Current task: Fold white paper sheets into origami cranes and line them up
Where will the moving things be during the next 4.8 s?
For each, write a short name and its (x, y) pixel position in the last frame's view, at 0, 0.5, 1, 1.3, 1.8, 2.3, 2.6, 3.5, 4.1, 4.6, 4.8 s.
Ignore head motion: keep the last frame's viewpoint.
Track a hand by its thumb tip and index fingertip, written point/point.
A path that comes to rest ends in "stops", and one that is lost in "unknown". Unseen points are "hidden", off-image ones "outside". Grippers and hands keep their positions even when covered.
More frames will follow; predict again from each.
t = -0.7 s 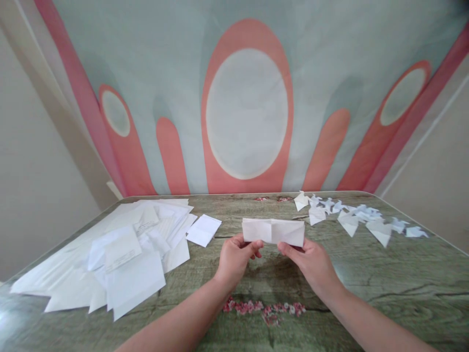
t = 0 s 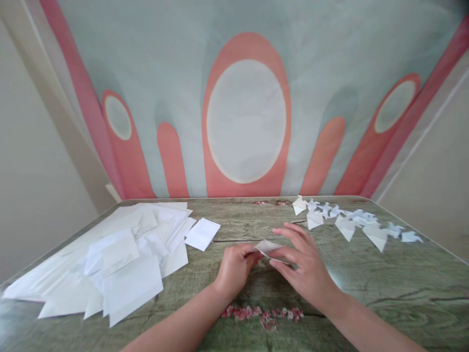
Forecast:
creased white paper sheet: (268, 250) (269, 248) (264, 231) (269, 233) (271, 235) (270, 251) (266, 258) (270, 255) (268, 235) (266, 232) (265, 229)
left hand: (259, 255)/(266, 262) (259, 250)/(260, 258) (253, 238)/(252, 244) (258, 242)/(257, 247) (252, 240)/(245, 221) (256, 248)/(255, 236) (257, 250)/(260, 246) (249, 257)/(260, 254) (254, 247)/(255, 243) (260, 243)/(255, 237) (259, 240)/(248, 243)
right hand: (275, 259)/(272, 257) (276, 262)/(268, 260) (279, 246)/(276, 236) (279, 246)/(279, 248) (278, 248)/(279, 246) (273, 263)/(280, 268) (282, 271)/(266, 260) (285, 258)/(271, 257) (286, 247)/(280, 243) (283, 243)/(282, 243) (283, 241)/(283, 235)

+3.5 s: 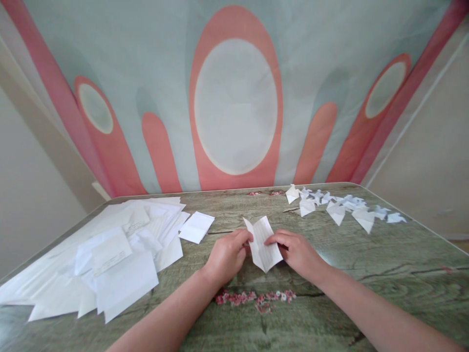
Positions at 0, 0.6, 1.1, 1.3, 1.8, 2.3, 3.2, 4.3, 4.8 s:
creased white paper sheet: (263, 243) (261, 225) (259, 222) (258, 219) (264, 226) (268, 226) (258, 222) (262, 224) (260, 227)
left hand: (243, 247)/(253, 244) (247, 237)/(248, 233) (253, 233)/(248, 228) (251, 230)/(241, 234) (262, 241)/(259, 238) (266, 242)/(264, 244) (256, 235)/(253, 237) (261, 241)/(259, 243) (261, 242)/(258, 243)
right hand: (278, 246)/(265, 245) (279, 235)/(272, 232) (275, 232)/(275, 231) (276, 229)/(276, 224) (267, 239)/(266, 239) (266, 240)/(265, 244) (272, 233)/(271, 236) (269, 237)/(271, 242) (266, 239)/(270, 245)

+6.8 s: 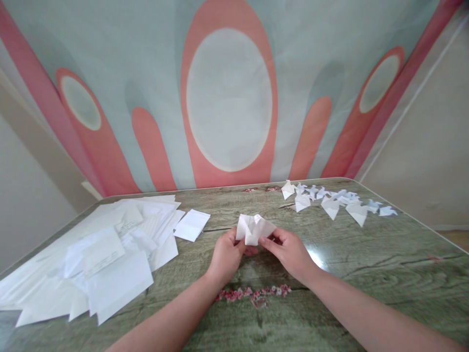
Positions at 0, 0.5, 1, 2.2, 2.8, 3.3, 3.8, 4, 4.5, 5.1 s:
creased white paper sheet: (254, 229) (254, 233) (247, 232) (215, 214) stops
white origami crane: (302, 201) (302, 201) (302, 201) (263, 229) (248, 257) (249, 256) (254, 261) (253, 258) (254, 259) (297, 211)
left hand: (253, 239)/(256, 238) (257, 246)/(258, 244) (258, 239)/(252, 238) (256, 233)/(243, 215) (263, 250)/(262, 255) (264, 251)/(258, 255) (264, 251)/(256, 260) (263, 248)/(256, 257) (264, 249)/(257, 258) (256, 247)/(259, 243)
right hand: (260, 239)/(261, 244) (259, 242)/(262, 244) (279, 223)/(275, 219) (277, 225)/(272, 219) (268, 247)/(262, 241) (267, 240)/(263, 238) (276, 227)/(276, 233) (267, 241)/(267, 238) (266, 240)/(266, 240) (306, 203)/(307, 206)

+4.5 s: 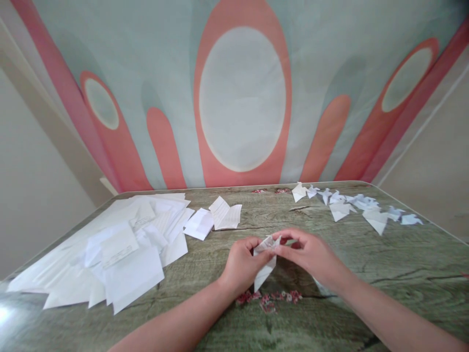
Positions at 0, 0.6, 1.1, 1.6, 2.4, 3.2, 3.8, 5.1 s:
white origami crane: (265, 262) (309, 214) (313, 208) (316, 208) (265, 253) (261, 247) stops
left hand: (274, 251)/(266, 260) (265, 249)/(269, 245) (266, 253)/(272, 254) (267, 254)/(272, 255) (272, 244)/(268, 252) (270, 244)/(267, 247) (269, 241)/(268, 243) (268, 239)/(266, 242)
right hand: (277, 243)/(276, 243) (319, 206)/(319, 209) (321, 207)/(323, 211) (324, 209)/(325, 211) (273, 238)/(273, 240) (273, 238)/(276, 244) (269, 244)/(273, 248) (268, 241)/(269, 244)

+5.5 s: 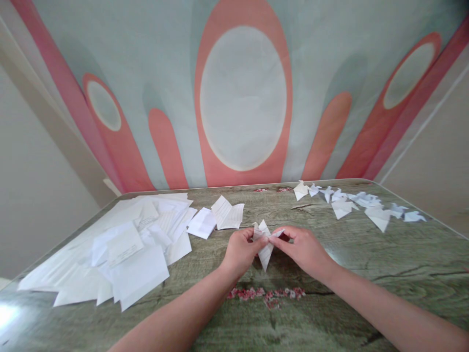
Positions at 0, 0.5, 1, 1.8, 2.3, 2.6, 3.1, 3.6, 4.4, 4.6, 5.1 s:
white origami crane: (265, 244) (263, 239) (266, 240) (269, 241) (271, 243) (270, 243) (264, 242) (285, 216) (316, 206) stops
white origami crane: (341, 208) (341, 208) (341, 208) (341, 208) (341, 208) (341, 208) (341, 208) (341, 208) (341, 207) (328, 215) (267, 253)
left hand: (271, 239)/(268, 242) (268, 232)/(266, 235) (270, 235)/(269, 236) (272, 235)/(270, 236) (275, 238)/(273, 239) (274, 238)/(272, 240) (271, 238)/(268, 236) (270, 238)/(259, 222) (274, 248)/(273, 240) (275, 246)/(273, 241) (283, 250)/(273, 231)
right hand: (271, 239)/(271, 242) (269, 240)/(268, 237) (272, 239)/(271, 239) (274, 238)/(275, 243) (275, 242)/(275, 247) (273, 241)/(273, 248) (274, 238)/(273, 235) (296, 214)/(296, 215) (348, 198)/(350, 197) unknown

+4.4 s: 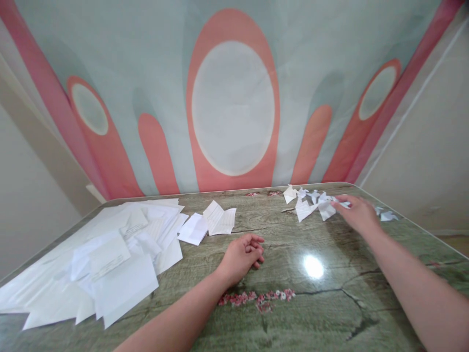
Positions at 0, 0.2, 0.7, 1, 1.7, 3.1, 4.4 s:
white origami crane: (327, 209) (315, 217) (257, 256) (250, 246) (251, 250) stops
left hand: (265, 251)/(265, 244) (266, 250)/(264, 244) (273, 253)/(264, 235) (261, 240)/(258, 242) (261, 242)/(259, 250) stops

